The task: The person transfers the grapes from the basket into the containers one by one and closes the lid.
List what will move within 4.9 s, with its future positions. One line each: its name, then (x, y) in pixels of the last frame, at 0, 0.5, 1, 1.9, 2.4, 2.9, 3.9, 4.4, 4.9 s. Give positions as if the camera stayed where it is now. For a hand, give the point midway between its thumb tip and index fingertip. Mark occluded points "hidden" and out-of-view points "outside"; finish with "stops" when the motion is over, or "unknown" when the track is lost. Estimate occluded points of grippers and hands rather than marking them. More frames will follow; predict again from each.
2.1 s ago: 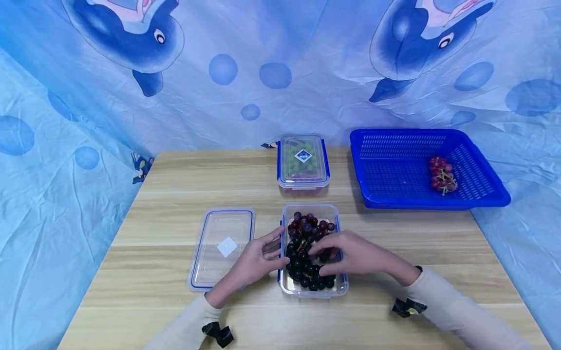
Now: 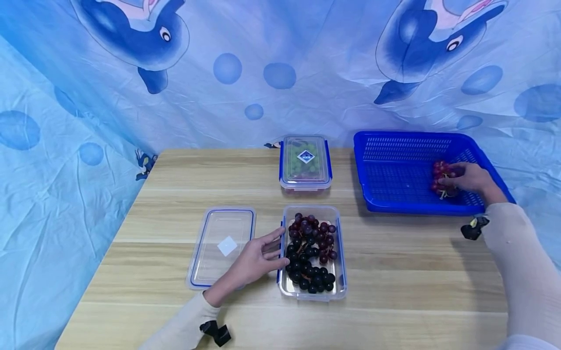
bunch of red grapes: (444, 180) (442, 180) (441, 177) (376, 195) (331, 234) (326, 245) (323, 248) (319, 255) (319, 255)
left hand: (282, 246) (282, 246) (282, 246) (282, 246) (282, 246) (281, 245) (282, 245) (241, 222) (205, 219)
right hand: (447, 173) (447, 175) (447, 174) (381, 191) (334, 231) (327, 236) (325, 237) (303, 220) (261, 226)

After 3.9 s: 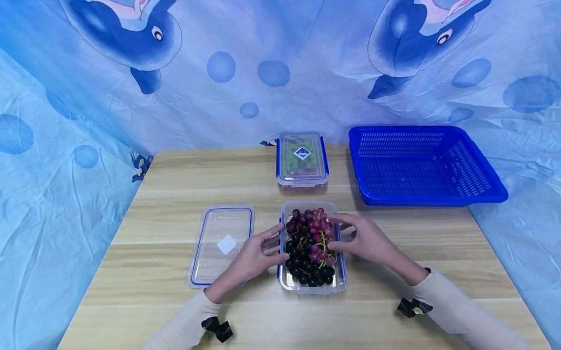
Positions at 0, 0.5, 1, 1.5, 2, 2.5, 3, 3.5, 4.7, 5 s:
clear plastic lid with blue rim: (224, 244) (224, 244) (224, 244) (224, 244) (222, 246) (222, 238) (227, 224) (262, 201) (313, 166) (313, 167)
left hand: (280, 241) (240, 219) (203, 218) (196, 227) (195, 232) (190, 226) (191, 220) (225, 199) (275, 173) (275, 176)
right hand: (323, 232) (301, 215) (260, 223) (245, 231) (241, 238) (239, 234) (250, 217) (287, 194) (337, 173) (341, 174)

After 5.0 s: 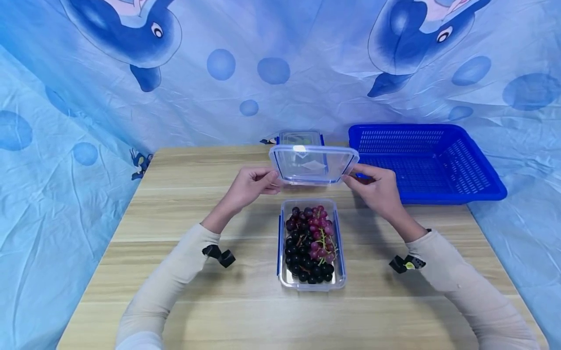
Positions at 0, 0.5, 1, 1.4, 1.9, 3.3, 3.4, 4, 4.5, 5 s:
clear plastic lid with blue rim: (313, 164) (314, 185) (311, 193) (313, 207) (312, 225) (311, 241) stops
left hand: (274, 173) (276, 174) (276, 184) (277, 202) (278, 218) (278, 236) (278, 236) (279, 239) (279, 240) (275, 233)
right hand: (341, 172) (343, 174) (336, 183) (337, 197) (336, 216) (332, 231) (332, 231) (333, 236) (335, 238) (336, 232)

